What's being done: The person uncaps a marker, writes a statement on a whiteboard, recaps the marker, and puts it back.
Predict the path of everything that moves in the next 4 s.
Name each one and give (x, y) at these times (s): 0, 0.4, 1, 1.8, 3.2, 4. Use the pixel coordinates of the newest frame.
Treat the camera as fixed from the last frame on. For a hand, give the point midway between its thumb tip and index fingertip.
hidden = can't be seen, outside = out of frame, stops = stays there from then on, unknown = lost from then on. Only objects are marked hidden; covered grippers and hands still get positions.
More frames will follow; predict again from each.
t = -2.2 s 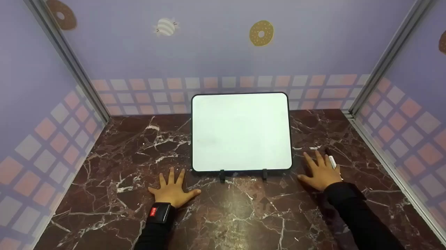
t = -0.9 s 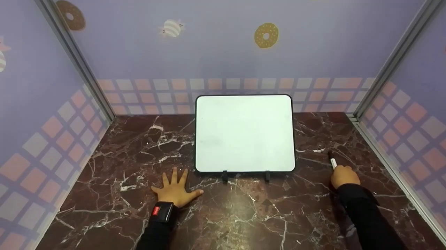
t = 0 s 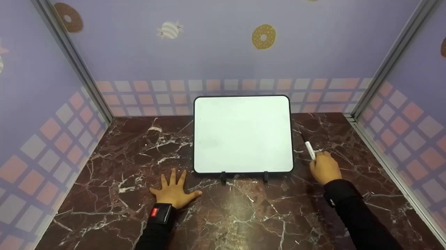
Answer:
white marker: (311, 151) (302, 148) (281, 150) (265, 154) (259, 158) (245, 165)
black marker cap: (305, 138) (295, 134) (273, 135) (254, 139) (244, 146) (233, 161)
right hand: (313, 156) (302, 151) (282, 153) (266, 155) (261, 158) (250, 164)

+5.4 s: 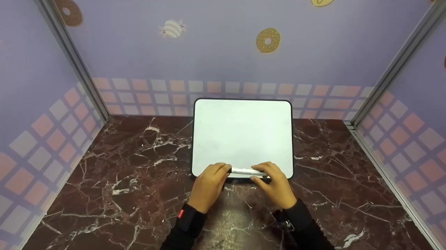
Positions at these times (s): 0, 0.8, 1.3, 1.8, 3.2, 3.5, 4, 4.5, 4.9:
white marker: (246, 172) (245, 174) (245, 173) hidden (293, 156) (290, 157) (283, 160) (267, 167) (258, 173)
black marker cap: (229, 170) (228, 172) (228, 171) (145, 157) (149, 184) stops
left hand: (227, 167) (226, 170) (227, 169) (147, 155) (150, 182) (148, 173) (181, 157) (226, 169) (242, 173)

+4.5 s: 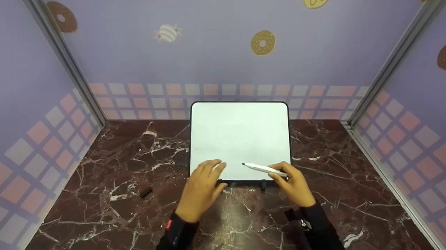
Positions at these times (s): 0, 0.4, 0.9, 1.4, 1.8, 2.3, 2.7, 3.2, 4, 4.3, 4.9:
white marker: (264, 169) (256, 176) (252, 180) (255, 177) (264, 186) (265, 183) (268, 182) (269, 181) (267, 173) (258, 155) (227, 135)
left hand: (223, 172) (239, 176) (237, 177) (238, 176) (244, 182) (230, 167) (202, 157) (190, 158) stops
right hand: (267, 169) (257, 176) (254, 177) (255, 175) (248, 183) (251, 182) (254, 180) (255, 179) (253, 169) (244, 152) (217, 133)

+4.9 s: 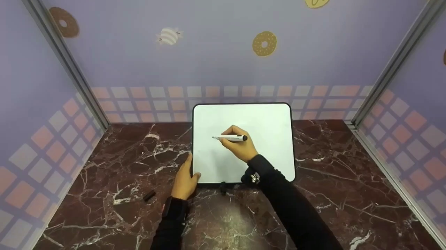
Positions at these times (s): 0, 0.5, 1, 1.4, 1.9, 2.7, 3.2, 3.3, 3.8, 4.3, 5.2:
white marker: (229, 138) (218, 134) (216, 133) (214, 133) (214, 137) (215, 146) (216, 148) (217, 146) (215, 142) (216, 142) (225, 142)
right hand: (219, 135) (209, 132) (206, 130) (205, 130) (205, 135) (205, 145) (205, 146) (206, 144) (206, 139) (207, 140) (215, 139)

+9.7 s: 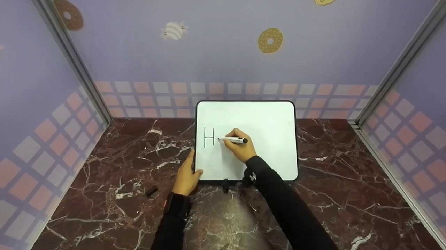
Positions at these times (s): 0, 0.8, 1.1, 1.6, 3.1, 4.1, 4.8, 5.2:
white marker: (232, 140) (230, 137) (229, 137) (229, 140) (237, 138) (236, 131) (236, 137) (236, 140)
right hand: (223, 137) (220, 134) (219, 135) (219, 139) (226, 136) (226, 128) (226, 135) (226, 138)

